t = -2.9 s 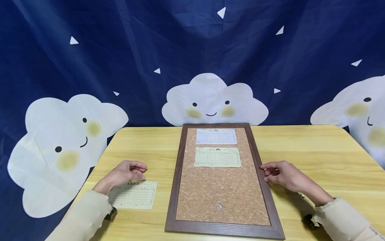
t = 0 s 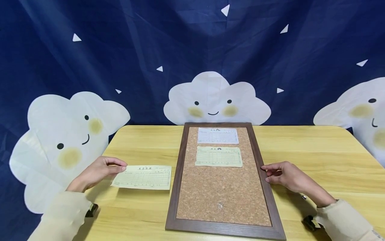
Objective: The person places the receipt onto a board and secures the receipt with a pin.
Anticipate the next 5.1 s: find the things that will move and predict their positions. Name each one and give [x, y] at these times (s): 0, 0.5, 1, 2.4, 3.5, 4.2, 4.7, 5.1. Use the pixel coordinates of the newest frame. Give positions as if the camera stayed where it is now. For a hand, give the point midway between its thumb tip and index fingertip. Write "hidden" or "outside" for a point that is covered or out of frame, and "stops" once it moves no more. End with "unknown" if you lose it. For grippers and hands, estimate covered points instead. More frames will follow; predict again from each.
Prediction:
pale yellow receipt: [143, 177] [150, 175] [158, 176] [176, 173] [187, 171] [192, 169] [196, 169] [199, 170]
left hand: [124, 169] [131, 166] [139, 166] [156, 164] [166, 161] [171, 159] [174, 159] [177, 160]
right hand: [264, 176] [264, 176] [264, 176] [264, 176] [262, 172] [257, 171] [253, 172] [251, 170]

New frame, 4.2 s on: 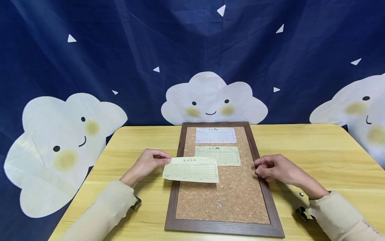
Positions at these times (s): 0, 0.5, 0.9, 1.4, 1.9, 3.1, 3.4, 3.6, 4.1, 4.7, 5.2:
pale yellow receipt: [191, 169] [195, 169] [198, 170] [202, 171] [207, 171] [215, 175] [216, 177] [217, 177] [218, 178] [219, 180] [219, 181]
left hand: [169, 160] [173, 160] [176, 160] [180, 161] [183, 161] [192, 164] [193, 165] [193, 166] [194, 168] [195, 169] [195, 171]
right hand: [255, 170] [251, 171] [249, 169] [246, 170] [242, 170] [239, 172] [240, 173] [241, 173] [241, 174] [242, 176] [242, 178]

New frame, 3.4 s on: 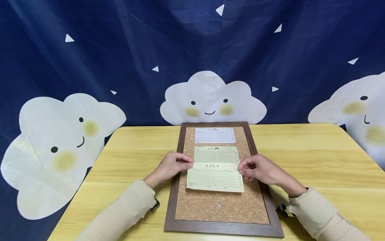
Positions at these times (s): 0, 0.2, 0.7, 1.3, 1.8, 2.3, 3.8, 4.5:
left hand: [192, 165] [192, 166] [193, 168] [194, 170] [194, 171] stops

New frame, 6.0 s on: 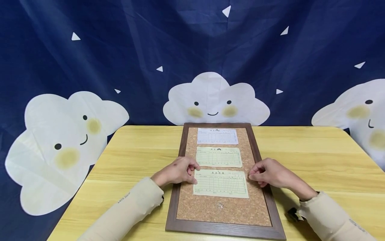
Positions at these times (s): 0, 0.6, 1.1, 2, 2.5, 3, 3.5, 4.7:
right hand: [249, 180] [257, 180] [263, 180] [275, 183] [279, 183] [282, 183] [288, 184] [304, 193]

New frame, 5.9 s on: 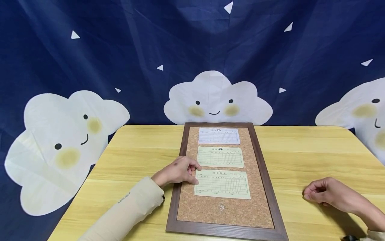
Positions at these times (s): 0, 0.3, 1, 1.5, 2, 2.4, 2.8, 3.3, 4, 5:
small metal thumbtack: [304, 196] [302, 194] [300, 190] [299, 186] [298, 184] [295, 182] [291, 178] [286, 175] [276, 172] [262, 167]
right hand: [308, 198] [306, 195] [306, 193] [302, 189] [299, 186] [295, 182] [290, 179] [285, 175] [276, 172] [262, 167]

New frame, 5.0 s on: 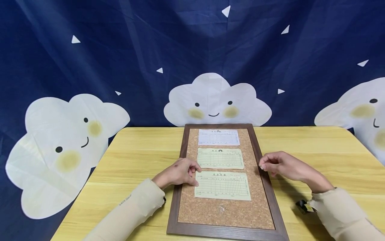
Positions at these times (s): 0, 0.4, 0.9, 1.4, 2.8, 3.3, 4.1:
small metal thumbtack: [262, 167] [255, 167] [249, 166] [245, 164] [233, 160] [231, 162] [223, 166]
right hand: [262, 168] [255, 167] [249, 168] [245, 165] [233, 160] [230, 162] [223, 167]

